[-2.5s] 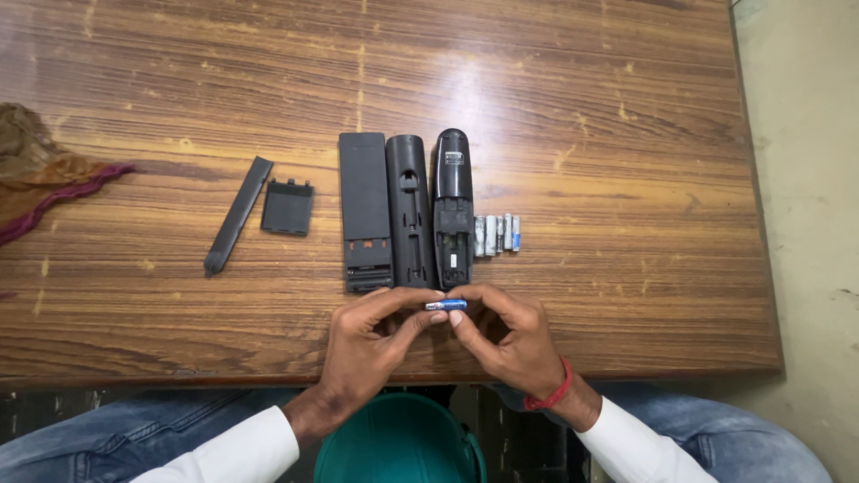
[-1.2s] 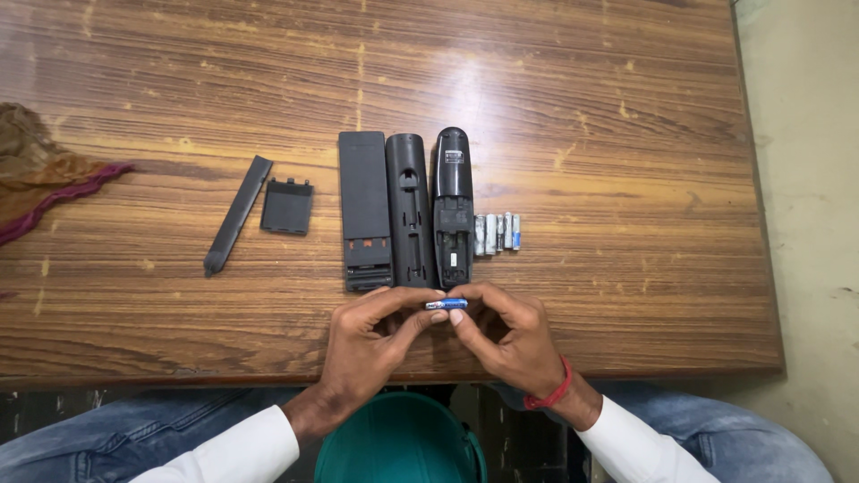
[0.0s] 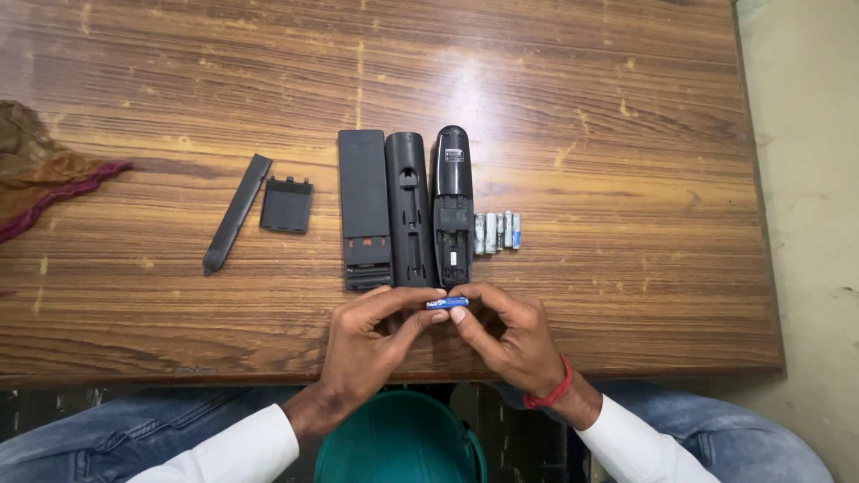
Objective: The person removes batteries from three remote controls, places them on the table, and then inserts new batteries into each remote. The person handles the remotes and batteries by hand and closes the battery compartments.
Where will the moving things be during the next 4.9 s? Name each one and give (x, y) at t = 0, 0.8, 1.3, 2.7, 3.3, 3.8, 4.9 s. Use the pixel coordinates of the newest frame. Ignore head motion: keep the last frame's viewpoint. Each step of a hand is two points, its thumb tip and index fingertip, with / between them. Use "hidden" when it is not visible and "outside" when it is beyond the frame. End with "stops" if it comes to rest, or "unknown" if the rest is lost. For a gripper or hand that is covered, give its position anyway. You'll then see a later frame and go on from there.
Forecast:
blue and silver AAA battery: (447, 303) (447, 302) (447, 304) (447, 304) (447, 304) (449, 302) (476, 276)
right hand: (455, 313)/(448, 300) (456, 312)/(449, 302) (459, 312)/(450, 301) (461, 313)/(450, 302) (461, 313)/(450, 302) (463, 309)/(451, 304) (485, 291)/(479, 267)

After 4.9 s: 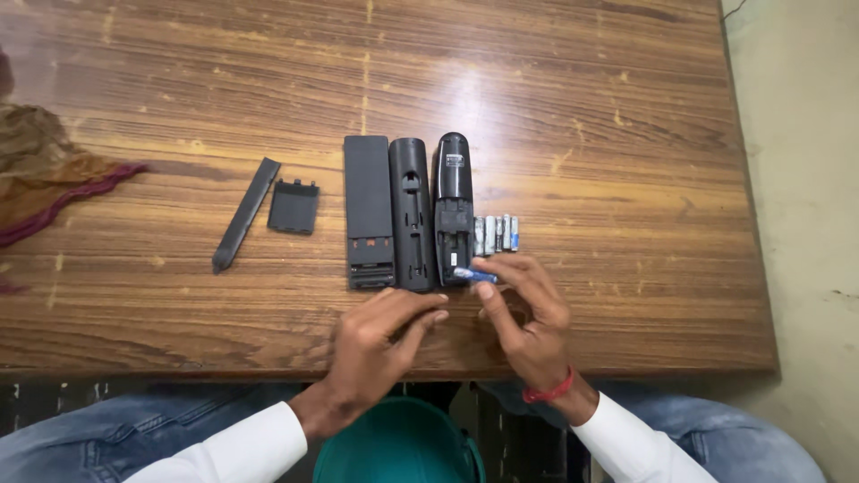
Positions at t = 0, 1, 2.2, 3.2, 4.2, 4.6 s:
blue and silver AAA battery: (475, 275) (415, 248) stops
blue and silver AAA battery: (514, 233) (514, 233) (514, 233) (447, 288) (417, 198) (417, 201)
left hand: (439, 317)/(444, 297) (404, 297)/(397, 268) (418, 305)/(400, 265) (432, 318)/(429, 284) (430, 194)/(410, 177) (426, 205)/(409, 184)
right hand: (484, 289)/(478, 266) (426, 252)/(425, 231) (525, 258)/(526, 211) (445, 311)/(454, 275) (425, 319)/(423, 276) (428, 320)/(426, 277)

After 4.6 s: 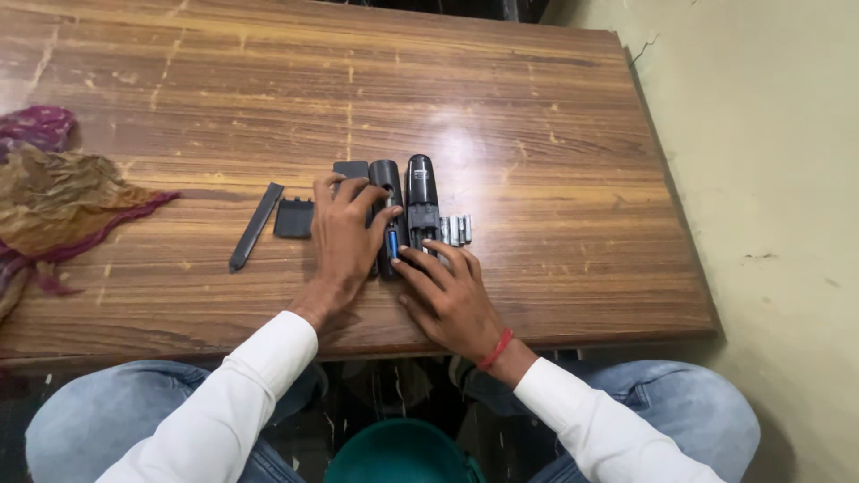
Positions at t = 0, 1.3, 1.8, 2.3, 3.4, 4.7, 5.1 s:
left hand: (396, 209)/(383, 194) (395, 298)/(341, 222) (395, 285)/(341, 223) (393, 285)/(341, 224) (395, 283)/(347, 226) (397, 285)/(344, 220) (404, 299)/(352, 216)
right hand: (403, 299)/(398, 260) (405, 304)/(404, 261) (401, 302)/(398, 259) (398, 302)/(396, 261) (397, 300)/(396, 258) (452, 251)/(452, 206) (455, 242)/(455, 209)

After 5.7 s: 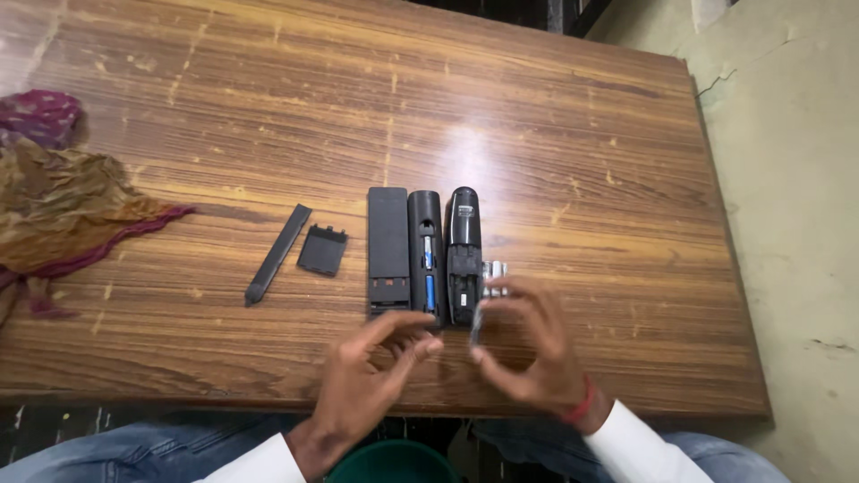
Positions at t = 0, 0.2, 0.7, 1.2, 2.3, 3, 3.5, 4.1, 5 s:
silver and black AAA battery: (476, 326) (447, 371) (391, 293) hidden (398, 308) stops
silver and black AAA battery: (505, 275) (505, 275) (505, 275) (505, 275) (505, 275) (505, 275) (508, 283) (451, 345) (390, 313)
left hand: (430, 350)/(429, 325) (442, 376)/(444, 347) (389, 304)/(395, 286) (387, 318)/(407, 305) (406, 314)/(399, 288) (401, 291)/(395, 287) (405, 296)/(404, 286) (442, 354)/(448, 326) (384, 321)/(380, 307)
right hand: (475, 347)/(486, 308) (450, 392)/(454, 349) (447, 381)/(450, 342) (443, 387)/(437, 353) (442, 391)/(434, 357) (502, 312)/(515, 259) (503, 307)/(518, 267) (453, 372)/(453, 335) (455, 361)/(453, 332)

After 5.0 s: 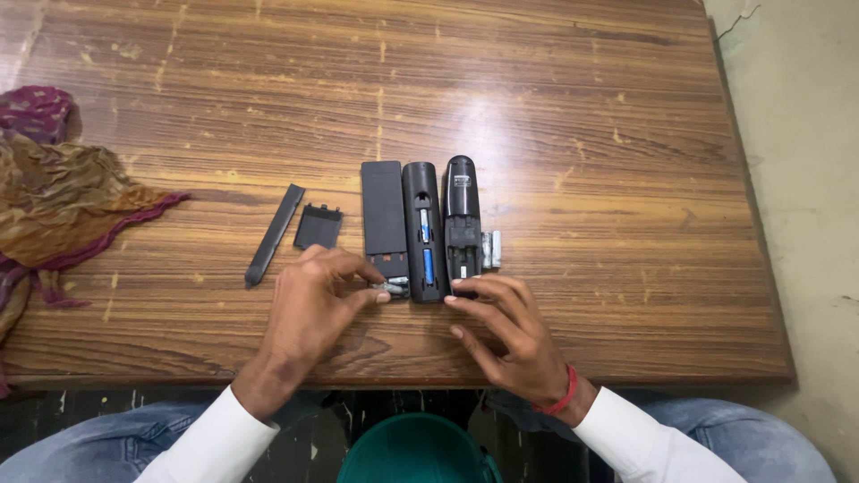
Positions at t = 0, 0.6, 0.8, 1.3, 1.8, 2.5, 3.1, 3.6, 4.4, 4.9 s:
left hand: (380, 297)/(376, 283) (368, 287)/(375, 276) (369, 295)/(376, 276) (379, 296)/(374, 275) (378, 296)/(373, 275) (423, 321)/(374, 222) (419, 321)/(374, 224) (429, 324)/(374, 222) (440, 325)/(397, 243) (439, 323)/(407, 241)
right hand: (454, 334)/(450, 305) (454, 335)/(449, 306) (454, 335)/(450, 307) (451, 336)/(445, 306) (466, 314)/(472, 276) (455, 317)/(507, 235) (461, 311)/(508, 236) (461, 314)/(512, 240) (465, 309)/(489, 250) (463, 310)/(484, 253)

